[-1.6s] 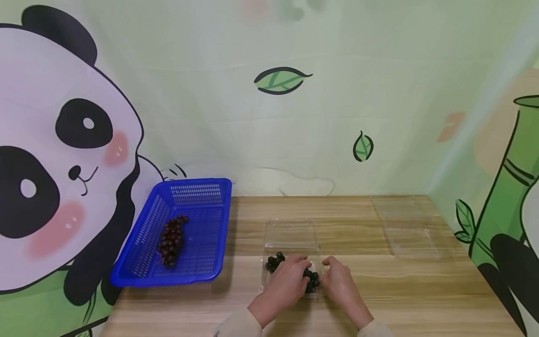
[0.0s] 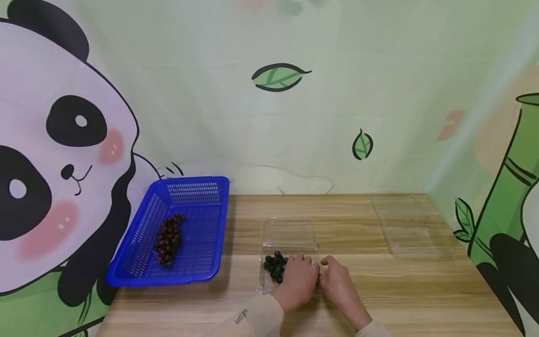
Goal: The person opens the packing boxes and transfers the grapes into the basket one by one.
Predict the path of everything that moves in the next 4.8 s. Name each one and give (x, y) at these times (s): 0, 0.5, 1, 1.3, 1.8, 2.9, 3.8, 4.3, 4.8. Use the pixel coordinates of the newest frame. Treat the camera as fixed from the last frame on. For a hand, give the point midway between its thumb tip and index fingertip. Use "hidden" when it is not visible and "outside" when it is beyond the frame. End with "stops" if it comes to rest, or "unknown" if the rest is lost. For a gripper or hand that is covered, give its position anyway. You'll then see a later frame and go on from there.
bunch of black grapes: (286, 270) (286, 270) (286, 270) (286, 270) (286, 270) (291, 270) (298, 269) (298, 263) (298, 259)
left hand: (306, 267) (307, 268) (307, 268) (308, 266) (306, 269) (304, 261) (301, 250) (300, 243) (299, 237)

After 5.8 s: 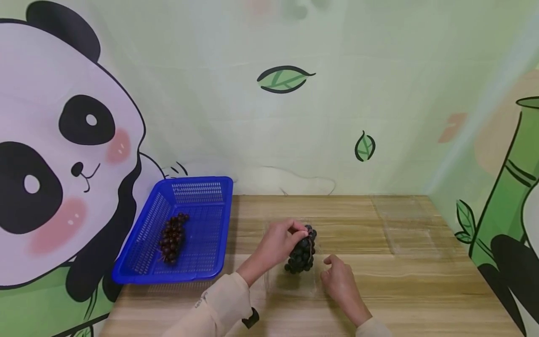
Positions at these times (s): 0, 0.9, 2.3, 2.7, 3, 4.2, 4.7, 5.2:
bunch of black grapes: (302, 250) (302, 239) (306, 219) (306, 218) (304, 218) (273, 215) (254, 212) (232, 210)
left hand: (302, 227) (298, 214) (303, 191) (303, 190) (300, 191) (269, 188) (249, 185) (226, 184)

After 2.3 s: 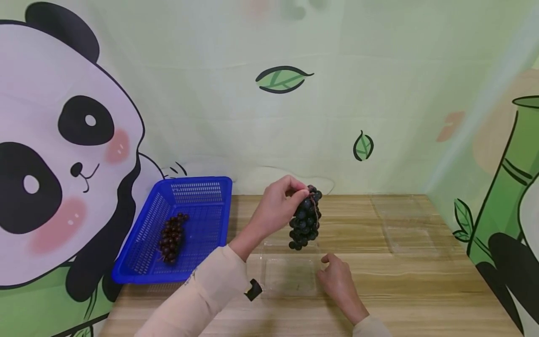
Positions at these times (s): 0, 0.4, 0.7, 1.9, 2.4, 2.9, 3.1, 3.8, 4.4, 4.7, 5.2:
bunch of black grapes: (305, 218) (305, 217) (302, 217) (271, 215) (253, 211) (231, 210) (223, 211) (199, 215) (184, 221) (179, 223) (179, 224)
left hand: (302, 191) (301, 190) (299, 191) (267, 188) (247, 185) (224, 184) (215, 184) (191, 188) (176, 193) (173, 194) (171, 195)

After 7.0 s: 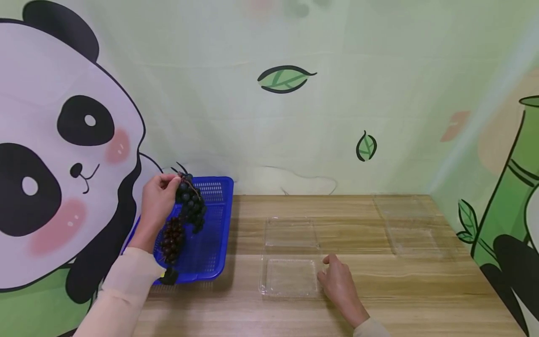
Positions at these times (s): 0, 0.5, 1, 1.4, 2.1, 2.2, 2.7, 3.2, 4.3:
bunch of black grapes: (191, 202) (196, 196) (198, 193) (199, 191) (201, 193) (201, 195) (203, 199) (204, 208) (198, 224)
left hand: (183, 176) (186, 170) (189, 169) (190, 170) (193, 176) (193, 178) (193, 184) (194, 193) (196, 213)

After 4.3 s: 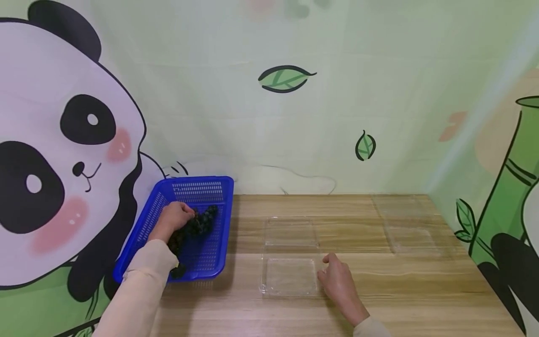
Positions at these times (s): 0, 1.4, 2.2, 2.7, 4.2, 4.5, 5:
bunch of black grapes: (199, 223) (200, 229) (200, 232) stops
left hand: (196, 212) (201, 239) (202, 245) (204, 251) (208, 246) (208, 244) (207, 238)

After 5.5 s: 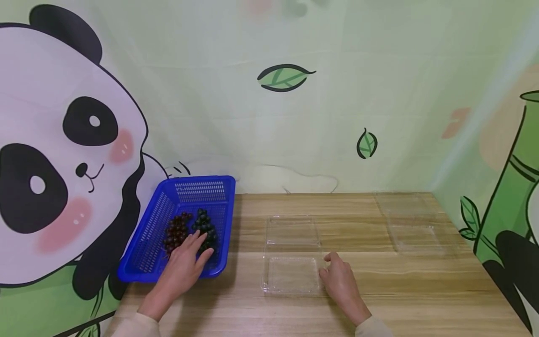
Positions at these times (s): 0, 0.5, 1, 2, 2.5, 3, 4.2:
clear plastic clamshell box: (292, 255) (294, 254) (302, 249) (320, 237) (325, 232) (326, 228) (321, 224)
left hand: (212, 234) (219, 236) (230, 237) (250, 237) (257, 237) (261, 237) unknown
right hand: (317, 256) (319, 255) (326, 249) (343, 241) (347, 235) (347, 230) unknown

